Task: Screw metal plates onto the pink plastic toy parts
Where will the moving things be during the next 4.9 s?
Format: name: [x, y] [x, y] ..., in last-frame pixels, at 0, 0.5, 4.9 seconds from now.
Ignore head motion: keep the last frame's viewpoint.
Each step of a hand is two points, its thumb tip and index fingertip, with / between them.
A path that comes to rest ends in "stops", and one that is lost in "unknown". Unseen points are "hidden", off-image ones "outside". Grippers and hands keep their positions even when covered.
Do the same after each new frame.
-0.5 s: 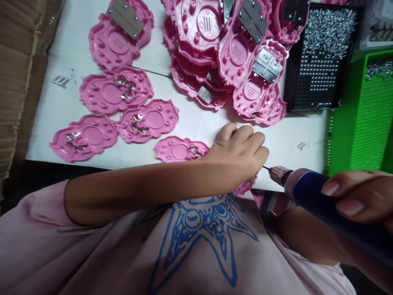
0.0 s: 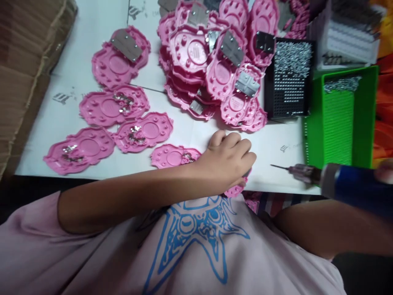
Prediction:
pink plastic toy part with metal plate: [236, 184] [240, 176] [257, 158]
left hand: [243, 176]/[247, 159] [242, 186]/[247, 176] [236, 174]/[246, 169]

